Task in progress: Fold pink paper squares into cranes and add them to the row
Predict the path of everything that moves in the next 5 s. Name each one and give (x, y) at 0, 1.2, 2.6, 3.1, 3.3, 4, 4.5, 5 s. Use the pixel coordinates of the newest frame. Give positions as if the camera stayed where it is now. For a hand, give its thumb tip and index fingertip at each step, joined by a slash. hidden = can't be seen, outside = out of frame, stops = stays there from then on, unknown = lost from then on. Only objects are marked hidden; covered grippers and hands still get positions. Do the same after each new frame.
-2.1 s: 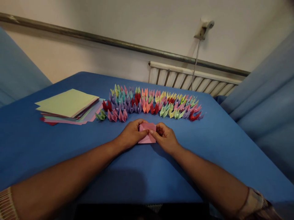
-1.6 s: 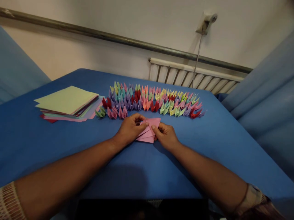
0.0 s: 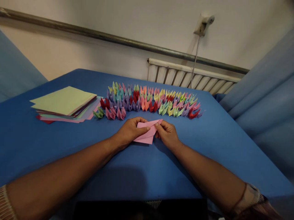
folded pink origami paper: (147, 132) (148, 133) (149, 128) (149, 127) (151, 124) (140, 145) (147, 143) (146, 144)
left hand: (152, 128)/(148, 125) (152, 129)/(151, 126) (145, 117)/(144, 121) (138, 110)/(142, 119) (143, 115)/(146, 118) (149, 141)/(150, 135) (151, 140)/(153, 142) (152, 138)/(151, 138)
right hand: (155, 122)/(155, 130) (156, 122)/(158, 127) (150, 129)/(150, 128) (151, 128)/(152, 128) (152, 126)/(152, 126) (151, 132)/(154, 133) (162, 133)/(161, 132) (167, 143)/(155, 137)

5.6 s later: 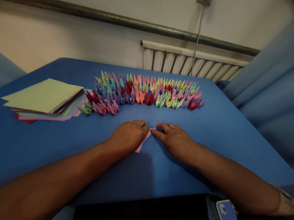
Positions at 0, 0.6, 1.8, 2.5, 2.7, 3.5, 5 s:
folded pink origami paper: (144, 140) (145, 140) (142, 139) (143, 140) (144, 140) (143, 142) (137, 142)
left hand: (148, 133)/(145, 135) (146, 131)/(145, 135) (146, 135)/(148, 133) (144, 134)/(147, 133) (147, 132)/(147, 135) (147, 133)/(148, 134) (138, 137)/(141, 132)
right hand: (164, 139)/(151, 131) (164, 138)/(153, 131) (160, 141)/(155, 130) (158, 142)/(150, 131) (158, 142)/(151, 131) (150, 145)/(149, 127) (148, 133)/(147, 127)

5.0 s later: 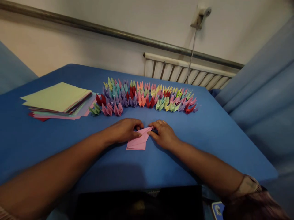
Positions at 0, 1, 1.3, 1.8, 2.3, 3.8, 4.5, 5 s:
folded pink origami paper: (139, 140) (146, 130) (145, 124) (144, 123) (144, 124) (148, 129) stops
left hand: (140, 135)/(143, 132) (150, 124)/(146, 125) (147, 118)/(144, 120) (146, 116)/(144, 117) (138, 108)/(138, 117) (143, 136)/(146, 135) (145, 130)/(145, 132) (145, 131)/(141, 132)
right hand: (149, 133)/(148, 127) (146, 127)/(151, 130) (142, 132)/(148, 127) (142, 130)/(143, 126) (145, 129)/(145, 128) (151, 139)/(151, 132) (153, 132)/(154, 133) (155, 130)/(156, 132)

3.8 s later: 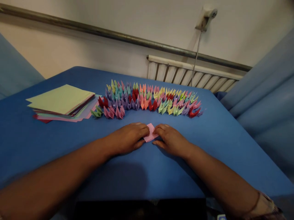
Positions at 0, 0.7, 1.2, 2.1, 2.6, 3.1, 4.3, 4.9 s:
left hand: (145, 141)/(148, 140) (147, 134)/(147, 136) (147, 134)/(143, 136) (145, 138)/(146, 140) (146, 136)/(146, 137) (146, 130)/(147, 131) (145, 142)/(143, 143) (144, 143)/(146, 141)
right hand: (153, 143)/(153, 136) (155, 136)/(156, 137) (157, 134)/(159, 136) (160, 141)/(154, 139) (153, 128)/(147, 128) (161, 136)/(155, 135) (153, 135)/(154, 137) (152, 134)/(155, 136)

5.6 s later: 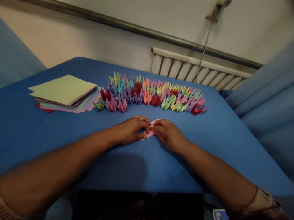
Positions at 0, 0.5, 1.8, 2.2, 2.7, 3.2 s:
right hand: (155, 132)/(149, 131) (159, 140)/(151, 136) (155, 128)/(156, 130) (154, 127)/(157, 131) (153, 128)/(155, 131) (151, 128)/(154, 132)

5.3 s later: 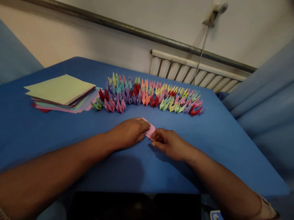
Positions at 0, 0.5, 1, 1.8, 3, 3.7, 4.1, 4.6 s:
folded pink origami paper: (150, 130) (151, 133) (151, 133) (150, 133) (149, 131) (148, 135) (150, 119) (148, 116)
left hand: (149, 136)/(151, 134) (150, 135)/(150, 133) (150, 133)/(149, 133) (145, 129)/(143, 133) (146, 136)/(145, 136) (149, 131)/(152, 127) (149, 119)/(144, 121) (151, 123)/(147, 120)
right hand: (153, 143)/(151, 140) (153, 133)/(150, 131) (154, 135)/(150, 130) (152, 126)/(154, 129) (154, 124)/(157, 124) (150, 131)/(153, 129) (153, 115)/(158, 109) (147, 118)/(151, 122)

